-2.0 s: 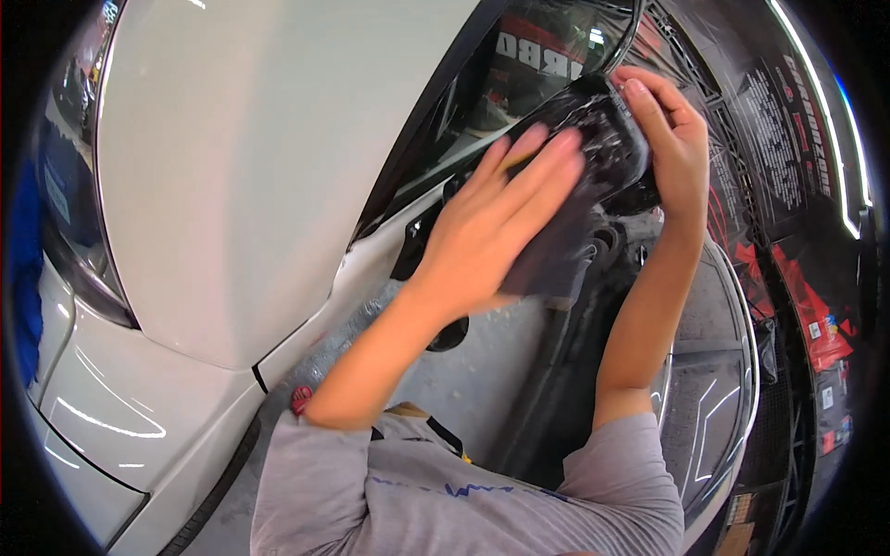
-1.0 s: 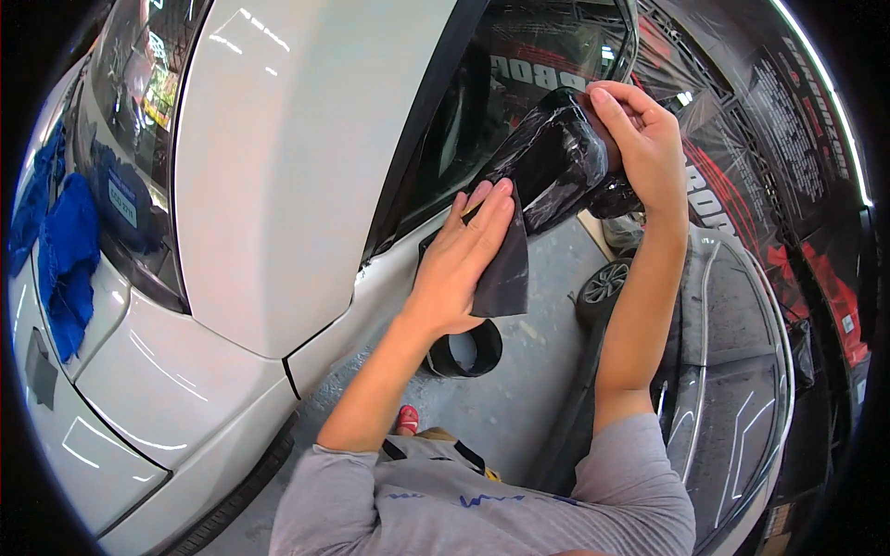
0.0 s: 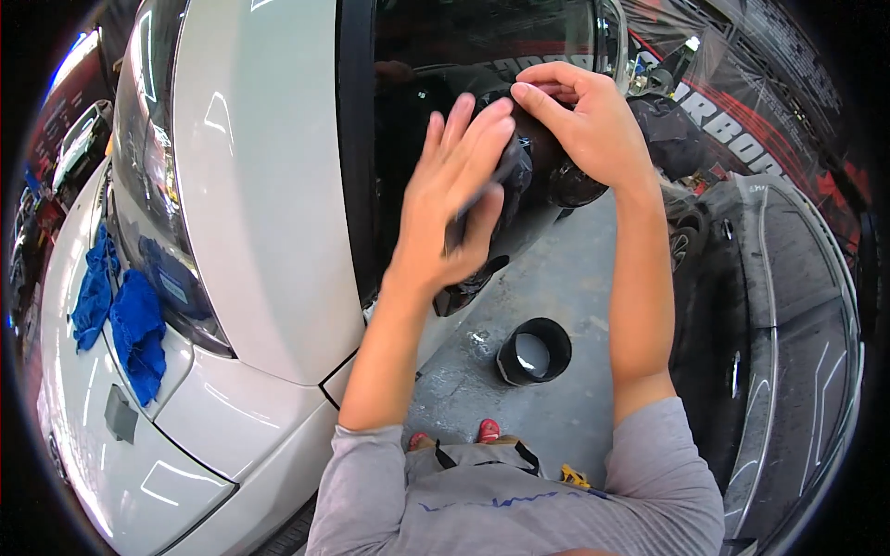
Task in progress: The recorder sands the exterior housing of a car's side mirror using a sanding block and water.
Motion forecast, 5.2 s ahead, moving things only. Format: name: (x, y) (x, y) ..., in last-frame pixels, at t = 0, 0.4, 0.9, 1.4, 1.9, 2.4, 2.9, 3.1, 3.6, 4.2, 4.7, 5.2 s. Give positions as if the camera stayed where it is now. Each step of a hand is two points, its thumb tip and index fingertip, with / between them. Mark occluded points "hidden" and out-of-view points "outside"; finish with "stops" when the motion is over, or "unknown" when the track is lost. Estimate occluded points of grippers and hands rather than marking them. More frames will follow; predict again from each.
dark sandpaper with yellow sanding pad: (484, 192) (489, 175) (472, 234) (435, 340) (518, 304) (512, 267) (499, 269) (495, 257) (512, 255) (511, 230) (459, 312) (521, 328)
left hand: (499, 185)/(512, 124) (498, 184)/(515, 126) (489, 233)/(464, 166) (446, 328)/(405, 283) (534, 304)/(475, 253) (526, 291)/(469, 241) (499, 277)/(466, 247) (497, 269)/(467, 241) (505, 259)/(482, 204) (506, 250)/(490, 188) (477, 304)/(465, 254) (523, 320)/(538, 315)
right hand: (522, 89)/(523, 83) (518, 94)/(521, 87) (518, 96)/(522, 89) (548, 82)/(540, 77) (564, 74)/(557, 70) (570, 62)/(564, 61) (571, 63)/(563, 62) (573, 62)/(566, 61) (564, 70)/(557, 68) (549, 82)/(544, 76) (545, 82)/(539, 76) (622, 277)/(617, 276)

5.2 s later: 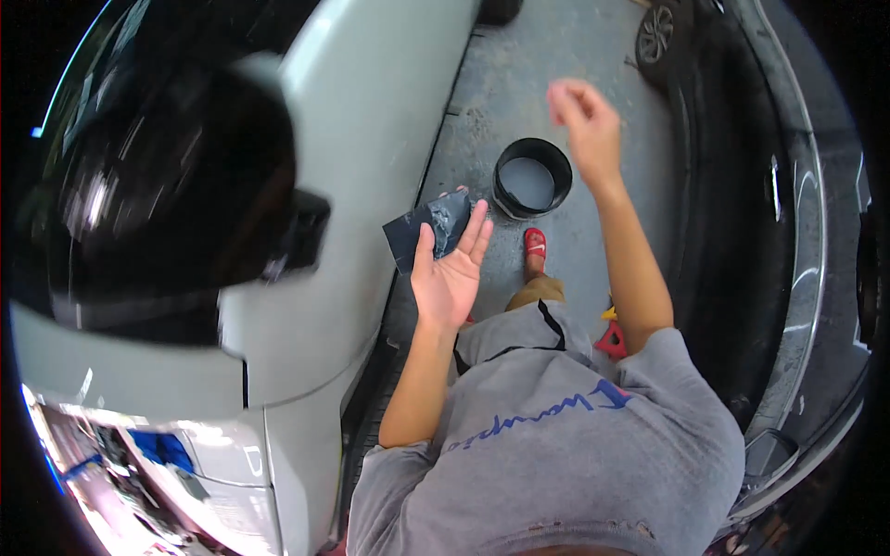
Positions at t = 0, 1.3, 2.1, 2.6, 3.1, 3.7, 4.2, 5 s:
dark sandpaper with yellow sanding pad: (428, 229) (538, 226) (276, 328) (199, 277) (163, 259) (146, 279) (148, 294) (179, 229)
left hand: (422, 223)/(451, 196) (547, 214)/(539, 217) (285, 320)/(215, 322) (213, 277)/(155, 255) (179, 256)/(114, 249) (138, 280)/(88, 240) (152, 270)/(77, 267) (205, 231)/(109, 255)
right hand: (559, 97)/(553, 95) (540, 217)/(525, 220) unknown

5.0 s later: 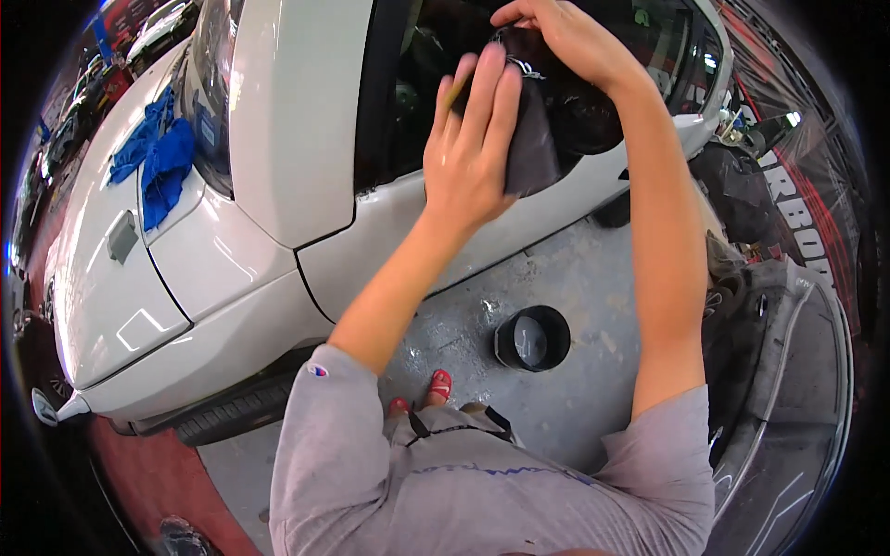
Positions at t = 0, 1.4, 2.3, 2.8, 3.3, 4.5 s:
dark sandpaper with yellow sanding pad: (523, 136) (504, 206) (503, 280) (506, 195) (474, 214) (535, 185)
left hand: (502, 149)/(501, 85) (512, 201)/(491, 150) (518, 281)/(472, 239) (517, 201)/(469, 169) (474, 200)/(441, 181) (546, 197)/(479, 182)
right hand: outside/(507, 27) outside/(512, 27) outside/(514, 17) outside/(489, 17) outside/(466, 7) outside/(498, 15)

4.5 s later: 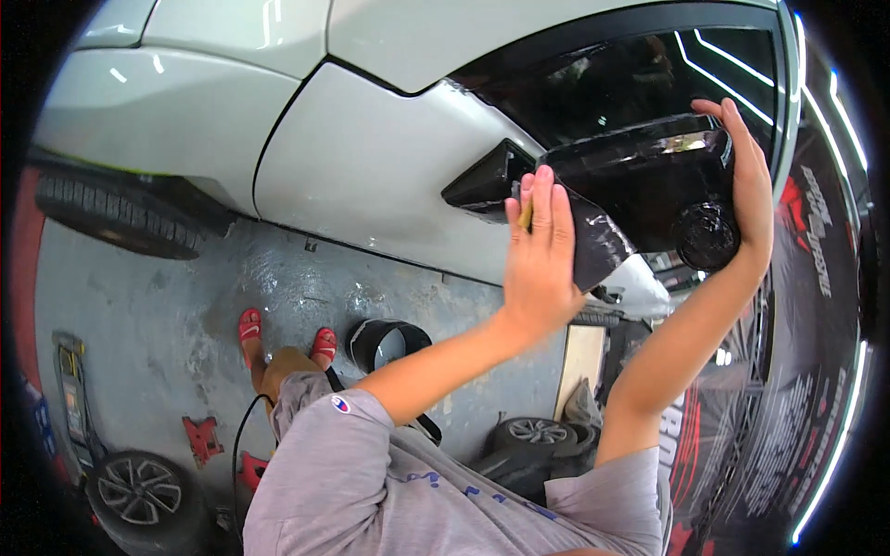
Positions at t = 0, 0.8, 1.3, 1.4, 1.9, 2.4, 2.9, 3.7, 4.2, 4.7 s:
dark sandpaper with yellow sanding pad: (587, 239) (569, 237) (644, 201) (655, 180) (645, 204) (669, 219) (590, 225) (657, 190) (598, 177) (622, 153)
left hand: (576, 256)/(552, 190) (558, 222)/(599, 180) (623, 194)/(675, 143) (627, 199)/(682, 142) (647, 171)/(694, 145) (635, 212)/(692, 170) (598, 248)/(640, 174) (625, 205)/(683, 153) (601, 188)/(643, 150) (636, 166)/(658, 148)
right hand: (728, 106)/(694, 108) (710, 112)/(686, 117) (701, 98)/(676, 103) (699, 95)/(672, 97) (744, 109)/(687, 102) (745, 129)/(690, 125) (754, 149)/(700, 146) stops

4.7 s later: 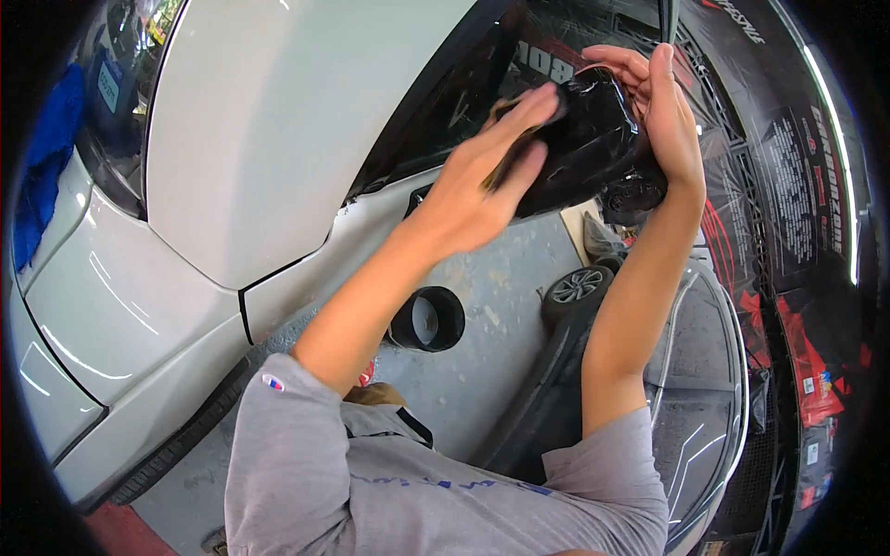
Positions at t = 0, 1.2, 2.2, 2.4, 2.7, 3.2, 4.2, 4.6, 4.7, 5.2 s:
dark sandpaper with yellow sanding pad: (517, 147) (533, 152) (552, 132) (533, 119) (514, 148) (492, 172) (554, 190) (610, 141) (546, 179) (516, 218)
left hand: (538, 160)/(549, 112) (550, 158)/(567, 104) (575, 123)/(603, 82) (555, 140)/(577, 89) (538, 160)/(551, 114) (522, 164)/(521, 110) (556, 198)/(592, 133) (578, 148)/(630, 99) (539, 183)/(572, 125) (522, 207)/(543, 151)
right hand: (659, 47)/(587, 59) (657, 44)/(582, 51) (662, 50)/(611, 37) (659, 46)/(607, 33) (669, 47)/(616, 34) (659, 42)/(613, 35) (657, 41)/(608, 32) (657, 45)/(605, 33) (659, 49)/(607, 35) (661, 38)/(616, 25)

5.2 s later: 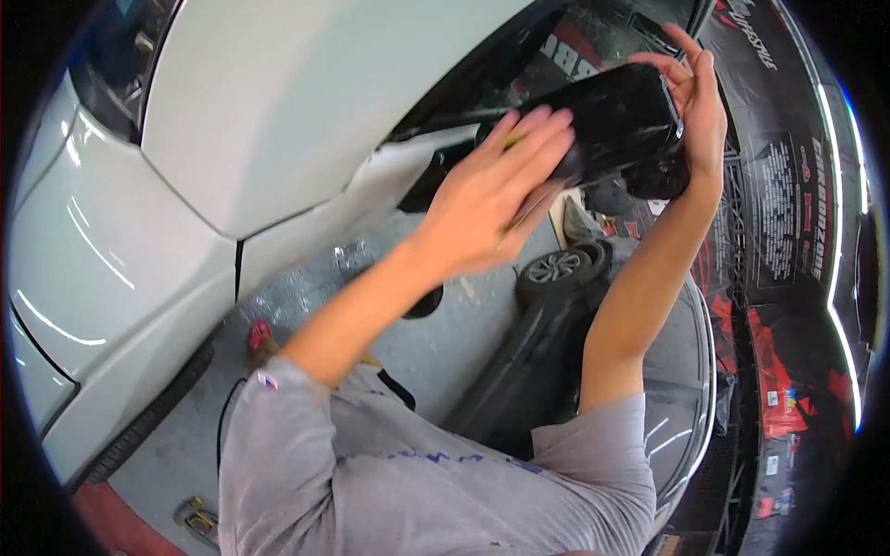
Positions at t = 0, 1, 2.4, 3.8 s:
dark sandpaper with yellow sanding pad: (540, 192) (458, 267) (455, 110) (491, 70)
left hand: (545, 182)/(578, 130) (476, 264)/(475, 229) (458, 126)/(444, 151) (502, 107)/(489, 128)
right hand: (701, 50)/(656, 27) (709, 59)/(662, 36) (672, 59)/(624, 23) (624, 29)/outside

